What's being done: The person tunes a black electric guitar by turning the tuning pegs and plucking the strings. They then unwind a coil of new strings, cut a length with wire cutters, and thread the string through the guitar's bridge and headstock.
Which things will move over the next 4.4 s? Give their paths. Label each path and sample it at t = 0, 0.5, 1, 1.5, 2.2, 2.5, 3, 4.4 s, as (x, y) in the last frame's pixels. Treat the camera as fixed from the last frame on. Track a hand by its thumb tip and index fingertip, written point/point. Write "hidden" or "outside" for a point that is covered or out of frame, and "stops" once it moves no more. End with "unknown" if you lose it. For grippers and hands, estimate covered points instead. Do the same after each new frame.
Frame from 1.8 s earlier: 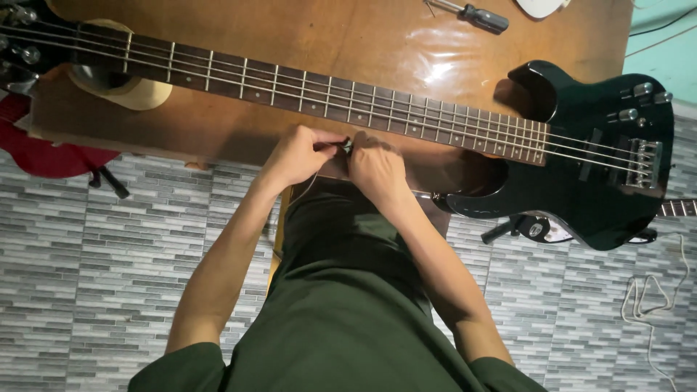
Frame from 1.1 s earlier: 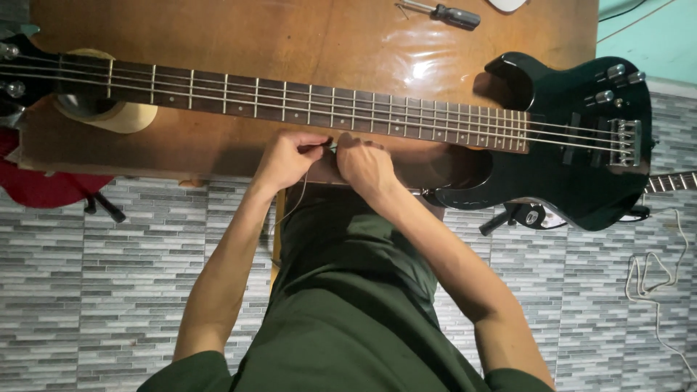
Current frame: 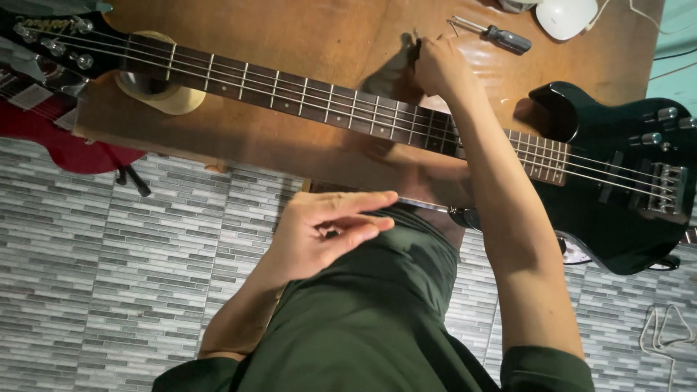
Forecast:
black string winder and cutter tool: (418, 52) (415, 67) stops
long metal bass string: hidden (327, 230) hidden hidden (337, 193) (329, 216) (550, 302) (602, 386)
left hand: (376, 232)/(388, 201) (383, 245)/(397, 191) (389, 190)/(392, 137) (385, 120)/(375, 78) (351, 168)/(338, 147) (302, 179)/(267, 146) (511, 341)/(562, 252) (461, 371)/(457, 368)
right hand: (432, 59)/(429, 60) (422, 148)/(411, 145) (389, 154)/(390, 144) (376, 101)/(373, 96) (479, 33)/(469, 38) (334, 257)/(313, 257) outside outside

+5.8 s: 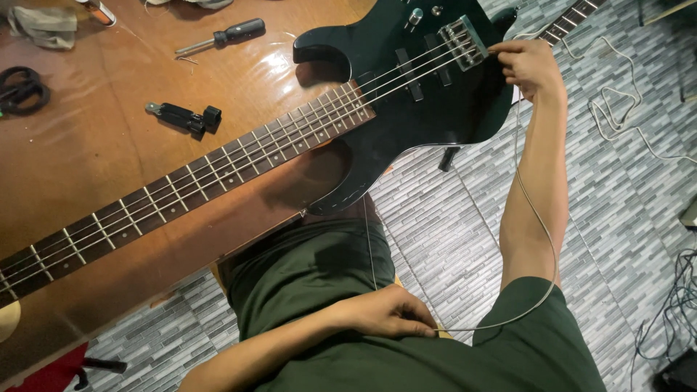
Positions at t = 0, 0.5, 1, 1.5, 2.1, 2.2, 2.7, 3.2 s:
long metal bass string: (555, 261) (515, 297) (518, 205) (362, 245) (494, 174) (372, 244) (369, 231) (441, 75)
left hand: (431, 334)/(437, 332) (419, 322)/(417, 320) (399, 291)/(404, 292) (389, 287)/(394, 285) (455, 115)/(455, 112) (470, 76)/(483, 59) (453, 62)/(463, 63) (407, 89)/(405, 99)
right hand: (498, 57)/(487, 53) (497, 59)/(486, 57) (500, 59)/(488, 53) (496, 56)/(492, 51) (508, 65)/(500, 63) (509, 64)/(502, 62) (505, 49)/(507, 54) (499, 52)/(499, 52)

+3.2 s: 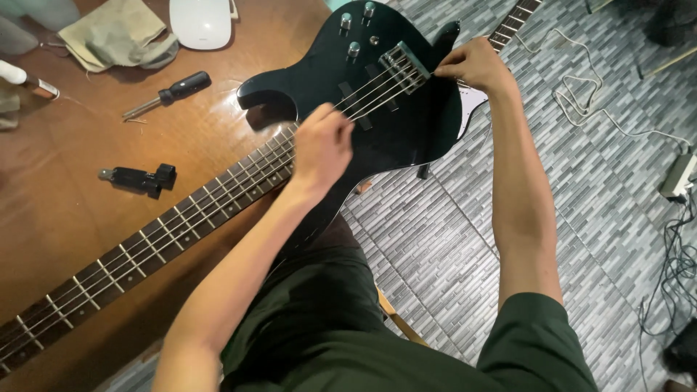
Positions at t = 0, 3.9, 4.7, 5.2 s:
long metal bass string: (381, 102) (211, 240) (179, 242) (46, 265)
right hand: (436, 71)/(436, 71) (429, 68)/(430, 64) (388, 90)/(386, 85) (205, 168)/(198, 179)

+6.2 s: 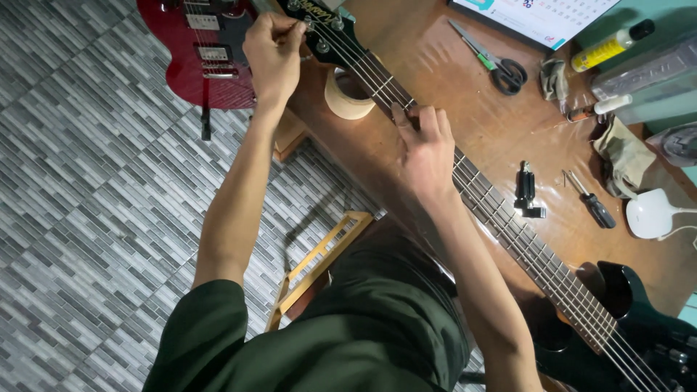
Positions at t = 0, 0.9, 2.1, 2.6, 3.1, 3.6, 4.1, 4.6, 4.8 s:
long metal bass string: (479, 207) (466, 195) (475, 218) (505, 285) (509, 302) (504, 314) (503, 307) (498, 298) (487, 283)
left hand: (303, 24)/(298, 29) (298, 41)/(299, 38) (304, 31)/(299, 25) (321, 33)/(316, 34) (326, 114)/(344, 108) (363, 153)/(360, 146) (371, 182)/(380, 137) (363, 191)/(367, 166) (361, 205)/(359, 181)
right hand: (408, 123)/(396, 104) (366, 84)/(357, 70) (350, 60)/(353, 57) (334, 37)/(325, 42) (353, 88)/(350, 79) (363, 125)/(350, 119) (390, 146)/(378, 152) (371, 179)/(362, 168) (362, 189)/(348, 181)

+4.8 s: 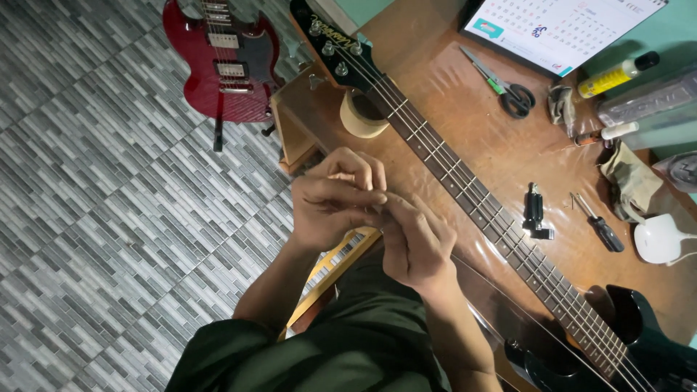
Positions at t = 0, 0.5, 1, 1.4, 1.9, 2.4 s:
long metal bass string: (510, 303) (505, 290) (512, 290) (510, 289) (529, 323) (520, 294)
left hand: (385, 223)/(384, 200) (357, 109)/(364, 106) (332, 60)/(340, 51) (339, 67)/(344, 60) (344, 71)/(344, 60) (351, 68)/(342, 63)
right hand: (386, 208)/(373, 199) (375, 106)/(367, 108) (364, 57)/(362, 70) (368, 65)/(360, 64) (367, 79)/(356, 76) (376, 101)/(365, 91)

